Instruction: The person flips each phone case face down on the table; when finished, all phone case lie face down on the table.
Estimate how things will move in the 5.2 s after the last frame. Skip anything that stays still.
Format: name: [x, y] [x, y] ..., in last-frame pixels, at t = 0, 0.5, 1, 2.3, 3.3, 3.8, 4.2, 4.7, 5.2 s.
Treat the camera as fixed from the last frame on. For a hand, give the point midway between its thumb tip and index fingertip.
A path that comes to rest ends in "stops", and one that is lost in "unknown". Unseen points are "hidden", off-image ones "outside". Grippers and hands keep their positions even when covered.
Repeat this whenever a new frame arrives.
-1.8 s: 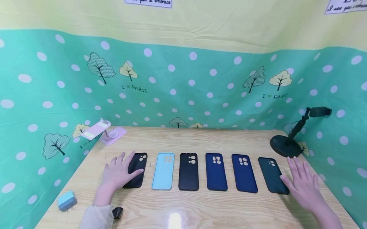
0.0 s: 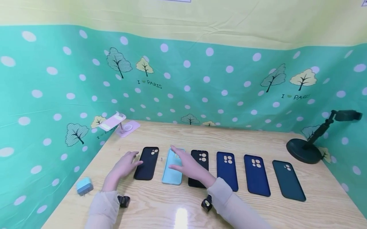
right hand: [167, 156] [152, 156] [150, 162] [148, 163] [147, 160] [144, 159] [144, 159] [146, 159] [150, 160]

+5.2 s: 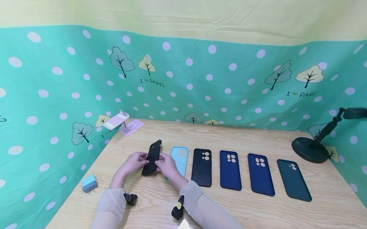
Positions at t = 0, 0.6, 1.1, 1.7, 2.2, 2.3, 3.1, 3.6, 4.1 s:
left hand: [145, 160] [143, 162] [143, 163] [160, 155] [166, 158] [167, 158] [166, 162] [163, 163] [162, 157]
right hand: [153, 159] [155, 163] [156, 162] [175, 153] [181, 155] [180, 156] [180, 159] stops

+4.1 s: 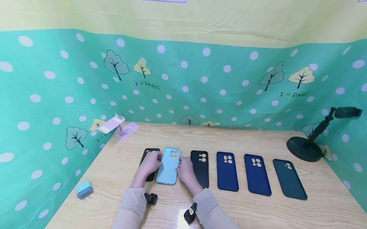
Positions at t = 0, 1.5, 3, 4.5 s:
light blue phone case: [169, 166] [162, 162] [164, 161] [169, 163]
left hand: [159, 160] [155, 153] [160, 154] [161, 165]
right hand: [176, 163] [164, 163] [162, 158] [174, 164]

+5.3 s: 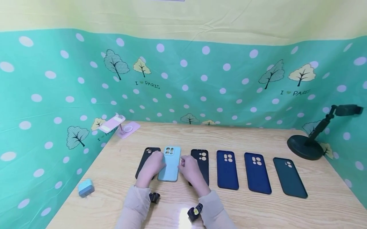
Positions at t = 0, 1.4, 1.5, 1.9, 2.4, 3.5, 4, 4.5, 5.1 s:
large black phone case: [199, 168] [199, 168] [199, 168] [198, 167] [196, 166] [186, 162] stops
left hand: [163, 162] [188, 167] [188, 167] [188, 166] [187, 161] [179, 154] [178, 152] stops
right hand: [178, 164] [206, 161] [206, 162] [206, 161] [203, 160] [190, 161] [187, 161] [185, 162] [186, 157]

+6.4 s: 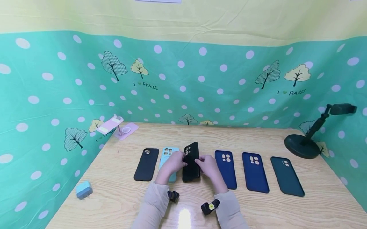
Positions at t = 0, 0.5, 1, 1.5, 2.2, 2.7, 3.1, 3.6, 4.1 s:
left hand: [185, 163] [184, 162] [182, 164] [183, 161] [207, 160] [214, 164] [212, 165] [213, 163] [212, 161]
right hand: [193, 163] [196, 164] [195, 166] [197, 164] [229, 155] [233, 162] [230, 166] [230, 164] [228, 163]

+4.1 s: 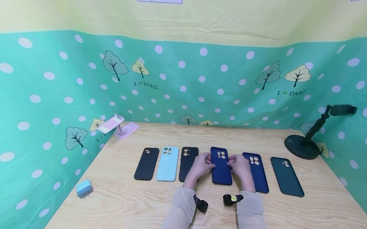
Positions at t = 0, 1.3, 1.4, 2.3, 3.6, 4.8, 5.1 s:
navy blue phone case: [221, 166] [211, 163] [210, 163] [207, 162] [207, 162] [215, 165] [216, 165]
left hand: [212, 160] [202, 155] [202, 154] [200, 151] [204, 153] [206, 162] [206, 161]
right hand: [228, 163] [216, 161] [215, 161] [210, 161] [209, 154] [222, 162] [222, 163]

